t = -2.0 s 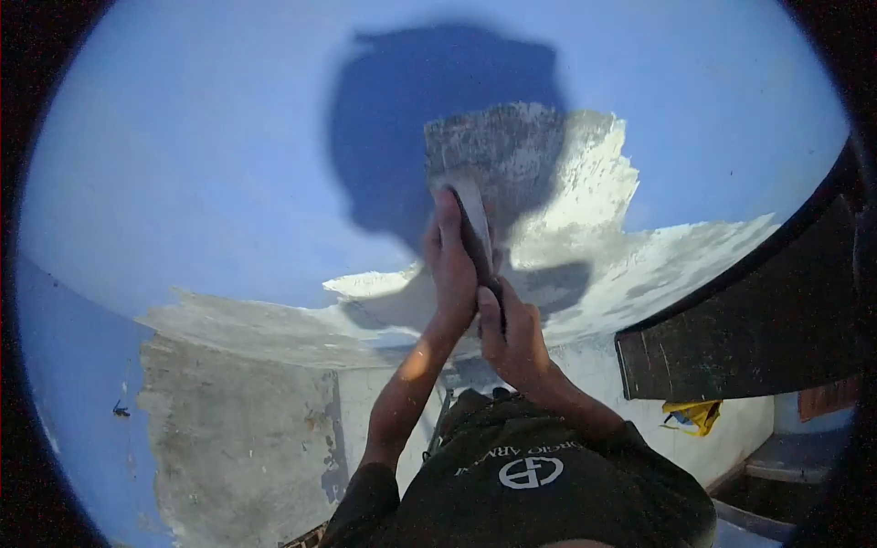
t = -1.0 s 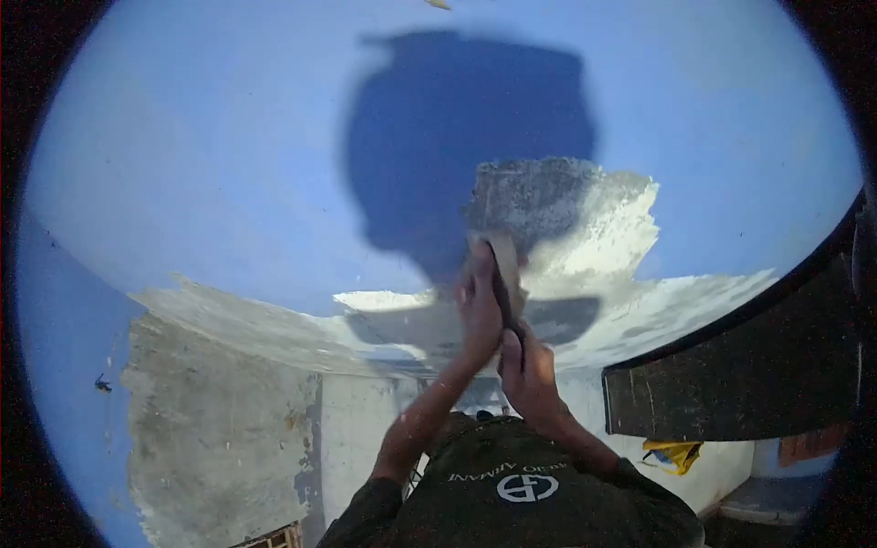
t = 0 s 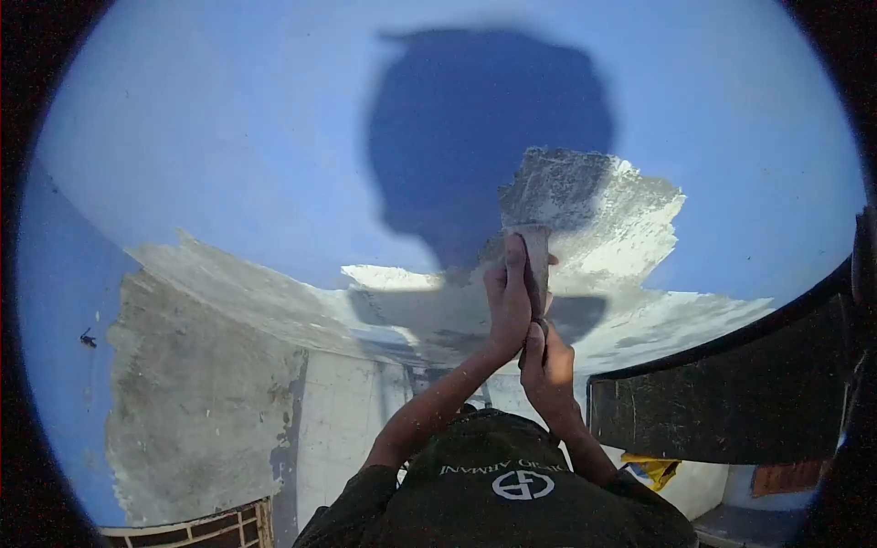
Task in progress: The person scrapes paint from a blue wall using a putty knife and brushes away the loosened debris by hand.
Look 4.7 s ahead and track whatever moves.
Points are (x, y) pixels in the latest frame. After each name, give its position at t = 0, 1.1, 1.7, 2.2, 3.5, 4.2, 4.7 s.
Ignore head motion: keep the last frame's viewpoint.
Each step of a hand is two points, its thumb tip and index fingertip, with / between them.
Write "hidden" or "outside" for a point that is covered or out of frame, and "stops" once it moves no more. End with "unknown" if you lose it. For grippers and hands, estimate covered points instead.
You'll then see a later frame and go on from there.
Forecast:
metal putty knife with black handle: (536, 286) (532, 268) (529, 283) (532, 295) (523, 284) (526, 286) (531, 275)
left hand: (514, 241)/(541, 260) (506, 224)/(538, 241) (505, 240)/(526, 259) (513, 240)/(530, 260) (507, 248)/(518, 257) (508, 235)/(526, 261) (502, 217)/(527, 246)

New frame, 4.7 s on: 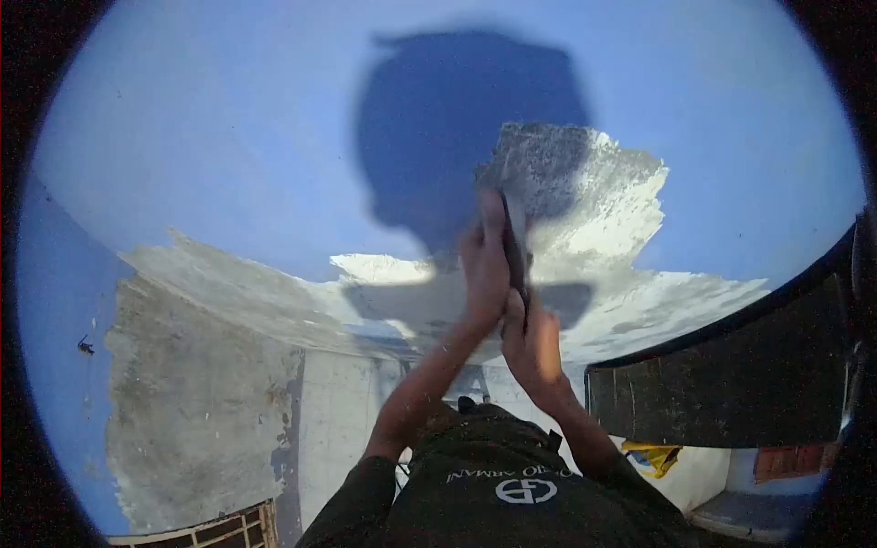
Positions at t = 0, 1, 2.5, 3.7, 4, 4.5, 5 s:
metal putty knife with black handle: (517, 255) (515, 248) (466, 317) (436, 303) (443, 299) (445, 304) (430, 303)
left hand: (483, 195)/(511, 224) (485, 201)/(507, 244) (397, 317)/(406, 312) (436, 274)/(456, 290) (440, 272)/(458, 292) (444, 274)/(462, 292) (437, 272)/(448, 293)
right hand: (509, 311)/(510, 303) (504, 304)/(513, 288) (463, 345)/(446, 366) (426, 330)/(407, 348) (431, 326)/(410, 344) (436, 328)/(415, 347) (413, 329)/(392, 348)

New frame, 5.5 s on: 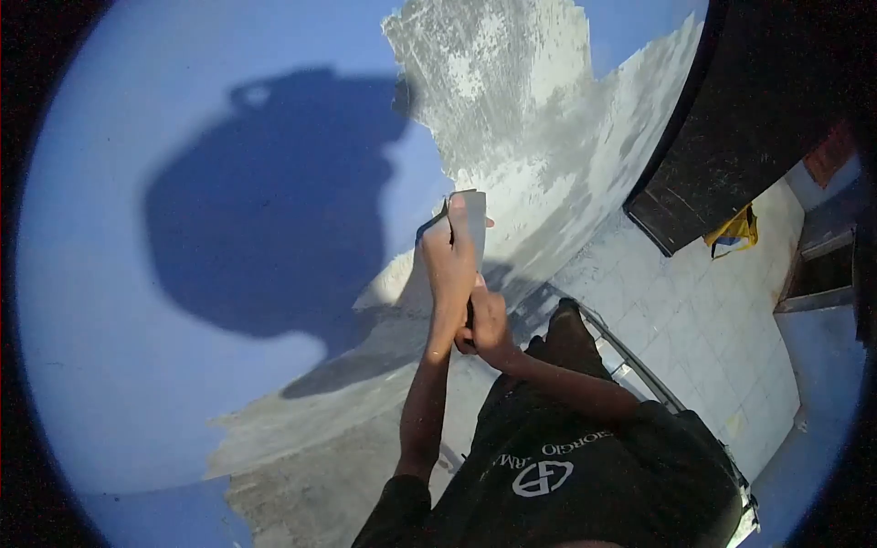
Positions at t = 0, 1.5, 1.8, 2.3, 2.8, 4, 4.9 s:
metal putty knife with black handle: (474, 255) (501, 234) (501, 238) (496, 226) (500, 227) (507, 239) (503, 221)
right hand: (475, 287)/(468, 324) (508, 259)/(505, 293) (510, 260)/(505, 288) (510, 251)/(510, 290) (513, 251)/(514, 292) (521, 261)/(524, 300) (523, 251)/(524, 293)

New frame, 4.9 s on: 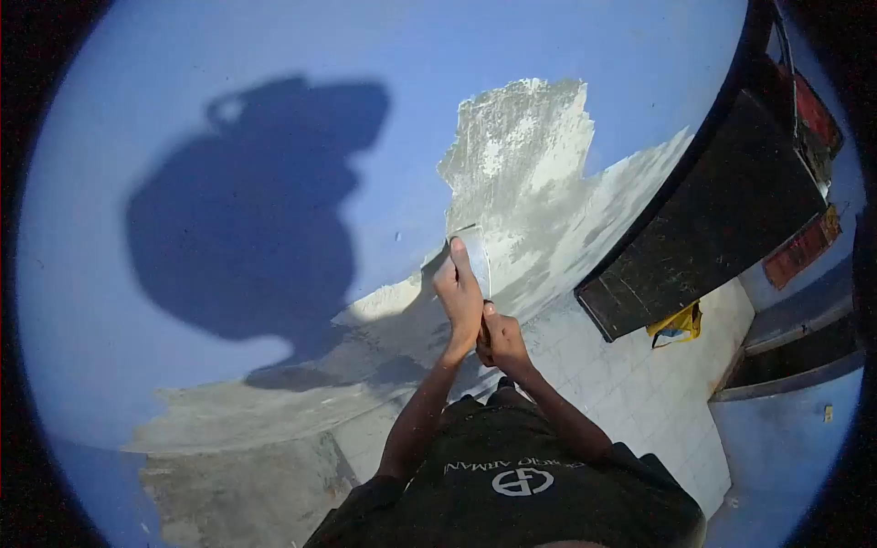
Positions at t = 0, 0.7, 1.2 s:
metal putty knife with black handle: (482, 278) (489, 248) (496, 253)
left hand: (458, 245)/(462, 272) (463, 202)/(462, 244) (464, 199)/(472, 240)
right hand: (491, 306)/(485, 341) (496, 283)/(488, 327) (510, 283)/(510, 327)

